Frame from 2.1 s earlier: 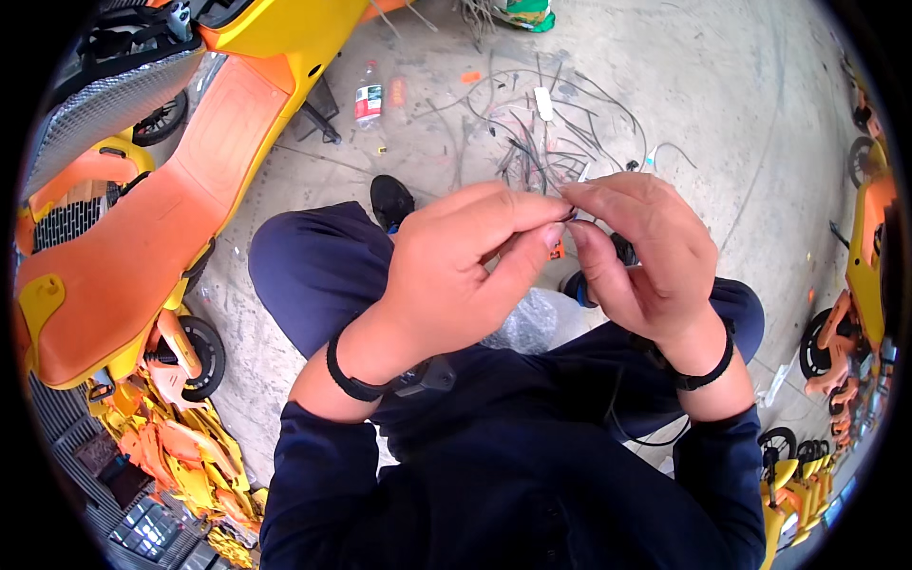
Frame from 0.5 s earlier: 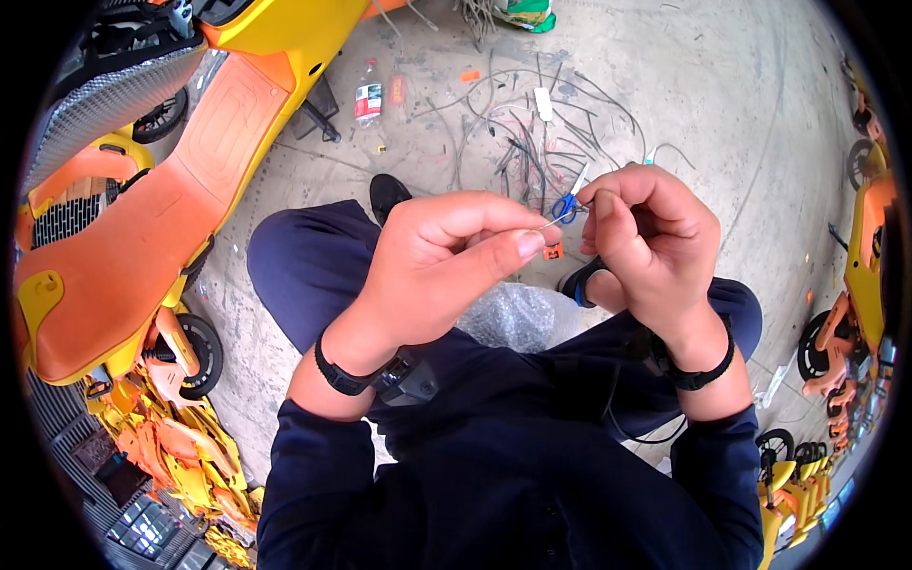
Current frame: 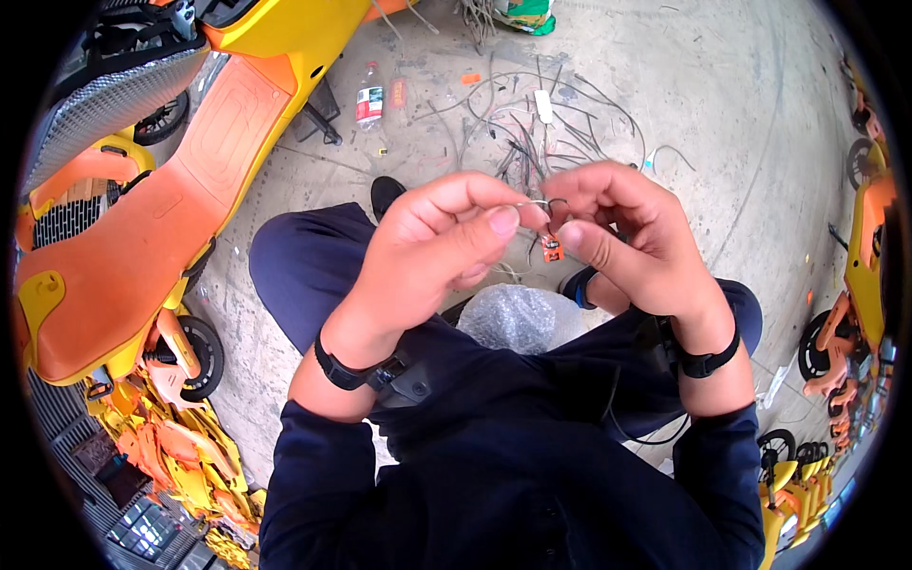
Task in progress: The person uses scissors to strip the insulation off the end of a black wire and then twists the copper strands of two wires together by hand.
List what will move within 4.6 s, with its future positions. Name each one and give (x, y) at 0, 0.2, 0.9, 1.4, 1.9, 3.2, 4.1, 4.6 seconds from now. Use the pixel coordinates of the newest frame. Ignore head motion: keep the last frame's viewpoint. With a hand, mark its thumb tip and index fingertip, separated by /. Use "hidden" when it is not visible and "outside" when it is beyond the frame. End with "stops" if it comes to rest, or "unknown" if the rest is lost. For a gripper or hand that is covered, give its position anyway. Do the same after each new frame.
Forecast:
thin black wire with exposed strands: (547, 202) (545, 210) (553, 238) (557, 219) (547, 211) (571, 197) (578, 185) (540, 225)
left hand: (509, 219)/(536, 221) (493, 199)/(525, 201) (524, 261)/(529, 189) (530, 238)/(545, 237) (538, 228)/(551, 219) (531, 240)/(540, 237) (529, 242)/(539, 242) (521, 241)/(533, 237)
right hand: (575, 216)/(559, 181) (570, 252)/(561, 232) (579, 254)/(577, 245) (588, 217)/(584, 196) (555, 220)/(567, 198) (616, 152)/(608, 162) (628, 125)/(614, 137) (662, 104)/(647, 120)

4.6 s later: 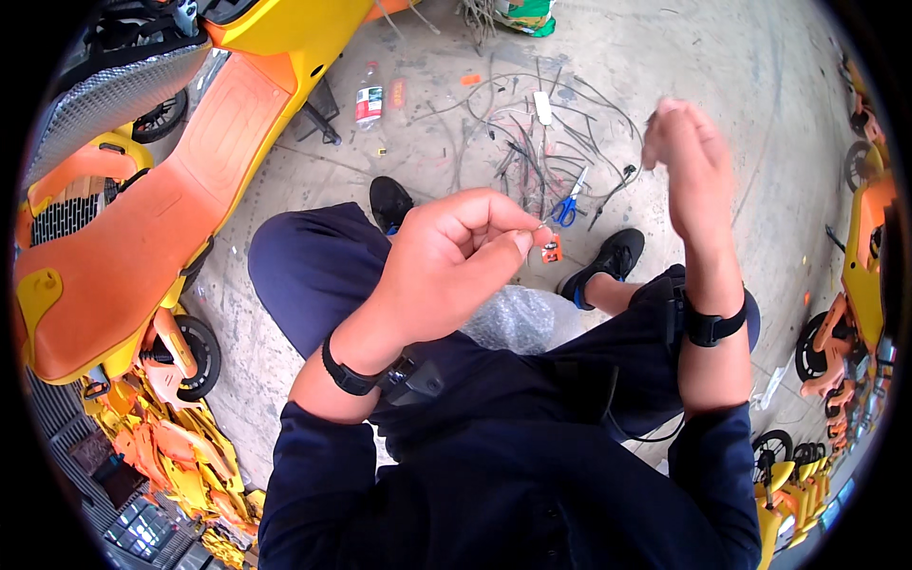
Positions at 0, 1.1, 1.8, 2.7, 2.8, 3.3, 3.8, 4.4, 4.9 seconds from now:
thin black wire with exposed strands: (543, 225) (560, 230) (549, 227) (539, 191) (532, 202) (537, 205) (540, 201) (551, 187) (526, 189)
left hand: (524, 241)/(536, 237) (541, 235)/(547, 237) (534, 234)/(539, 227) (524, 164)/(535, 153) (527, 162)/(539, 157) (530, 173)/(540, 159) (536, 196)/(550, 192) (528, 193)/(540, 166) (512, 147)/(520, 140)
right hand: (662, 106)/(647, 123) (627, 178)/(623, 184) (591, 198)/(571, 166) (553, 200)/(554, 197) (546, 206)/(547, 203) (536, 216)/(521, 221) (540, 210)/(524, 230) (556, 170)/(531, 190) (530, 207)/(510, 209)

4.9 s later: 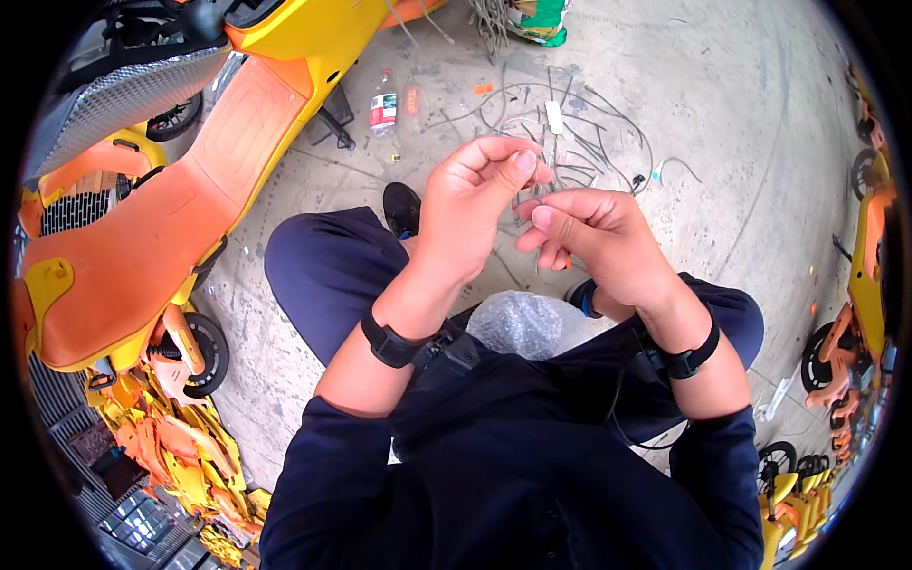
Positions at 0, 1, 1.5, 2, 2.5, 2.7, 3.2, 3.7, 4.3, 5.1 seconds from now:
thin black wire with exposed strands: (537, 197) (549, 198) (535, 203) (535, 211) (541, 204) (542, 204) (542, 207) (538, 206) (538, 213) (562, 195)
left hand: (524, 156)/(532, 150) (539, 180)/(555, 153) (516, 153)/(530, 152) (525, 169)/(542, 154) (517, 168)/(541, 142) (526, 170)/(547, 150) (521, 170)/(535, 160) (515, 171)/(518, 167) (522, 188)/(525, 152) (555, 197)/(566, 163)
right hand: (541, 214)/(521, 216) (556, 198)/(533, 206) (550, 215)/(521, 222) (553, 220)/(525, 229) (561, 216)/(532, 220) (564, 215)/(537, 218) (560, 221)/(535, 227) (559, 220)/(533, 223) (553, 224)/(531, 229) (569, 195)/(552, 212)

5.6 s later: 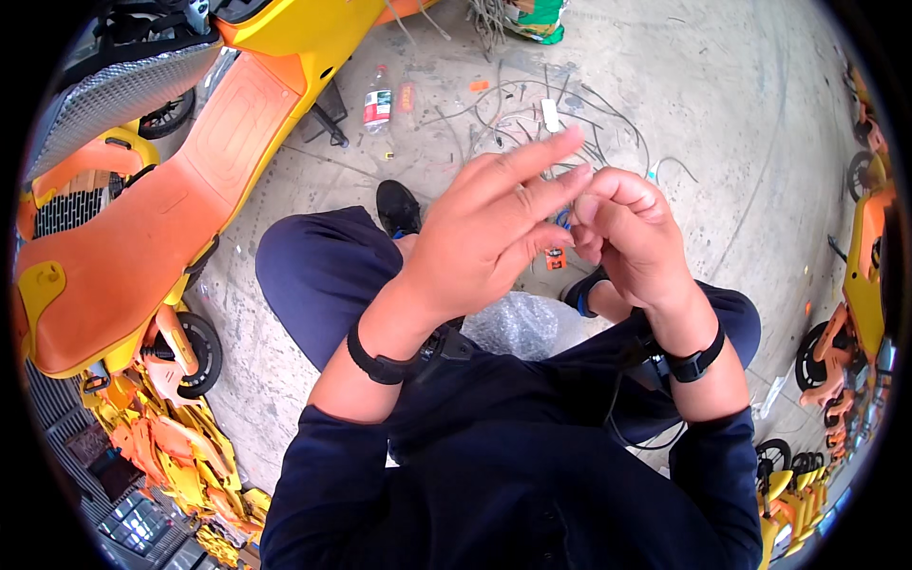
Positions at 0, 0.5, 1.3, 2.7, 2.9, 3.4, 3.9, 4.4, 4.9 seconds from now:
left hand: (561, 228)/(573, 150) (556, 221)/(565, 189) (560, 212)/(557, 197) (529, 192)/(530, 184) (523, 201)/(542, 185) (528, 213)/(551, 191) (533, 183)/(523, 182) (535, 174)/(544, 186) (553, 214)/(560, 182)
right hand: (586, 201)/(582, 211) (574, 203)/(566, 210) (584, 203)/(560, 223) (574, 186)/(532, 203) (572, 189)/(537, 203) (565, 201)/(539, 224) (578, 195)/(545, 213) (578, 196)/(551, 214) (576, 194)/(561, 205)

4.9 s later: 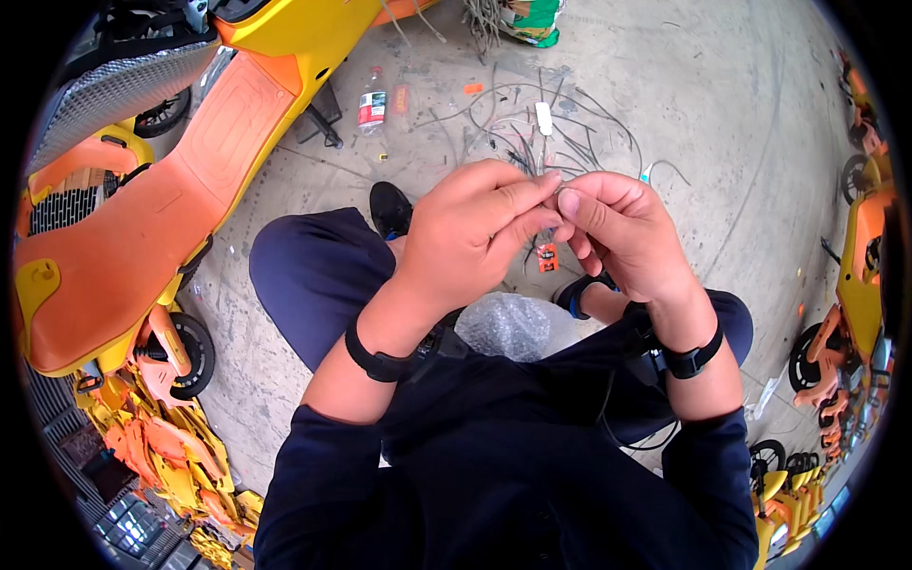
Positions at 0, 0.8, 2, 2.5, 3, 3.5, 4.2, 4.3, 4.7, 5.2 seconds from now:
thin black wire with exposed strands: (557, 201) (549, 202) (554, 202) (543, 197) (554, 195) (556, 199) (555, 207) (555, 208) (553, 219) (538, 219)
left hand: (545, 215)/(552, 183) (536, 192)/(529, 193) (541, 185)/(549, 197) (531, 180)/(544, 200) (545, 190)/(550, 208) (544, 198)/(550, 213) (523, 185)/(539, 193) (522, 180)/(541, 185) (524, 198)/(534, 157) (505, 185)/(528, 144)
right hand: (568, 195)/(553, 207) (562, 214)/(542, 223) (561, 224)/(567, 193) (554, 214)/(556, 196) (576, 187)/(568, 195) (595, 167)/(583, 171) (571, 213)/(565, 208) (572, 215)/(568, 209) (573, 224)/(572, 217) (564, 234)/(561, 230)

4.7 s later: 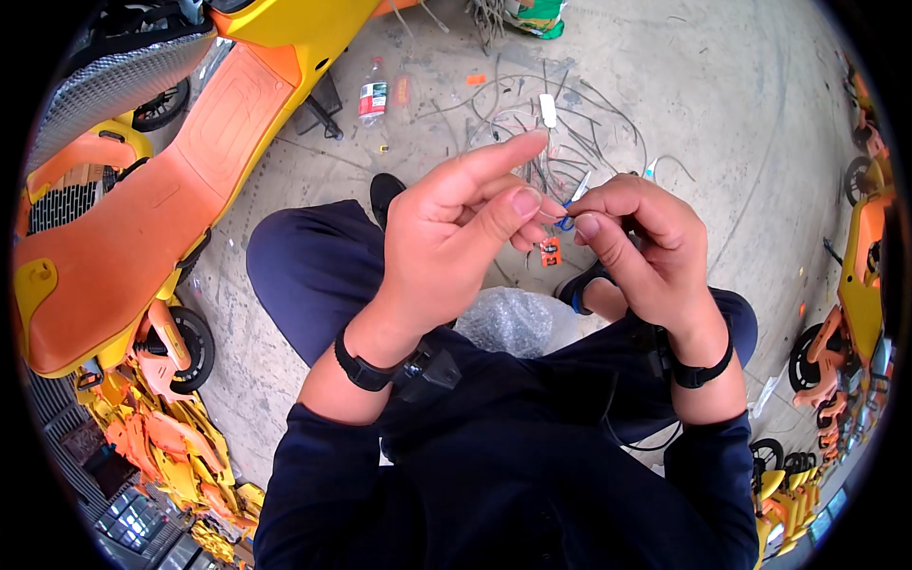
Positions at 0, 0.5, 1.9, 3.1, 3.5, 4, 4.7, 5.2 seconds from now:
thin black wire with exposed strands: (559, 217) (543, 216) (558, 203) (567, 212) (575, 218) (573, 216) (573, 217) (579, 227)
left hand: (530, 194)/(540, 151) (510, 180)/(534, 137) (533, 204)/(541, 186) (553, 224)/(561, 212) (559, 228)/(568, 215) (557, 225)/(564, 212) (499, 191)/(520, 188) (504, 184)/(517, 184)
right hand: (580, 221)/(579, 215) (570, 232)/(567, 227) (581, 205)/(584, 189) (578, 210)/(580, 201) (581, 209)/(585, 204) (581, 210)/(576, 202) (589, 231)/(577, 226) (600, 234)/(590, 228)

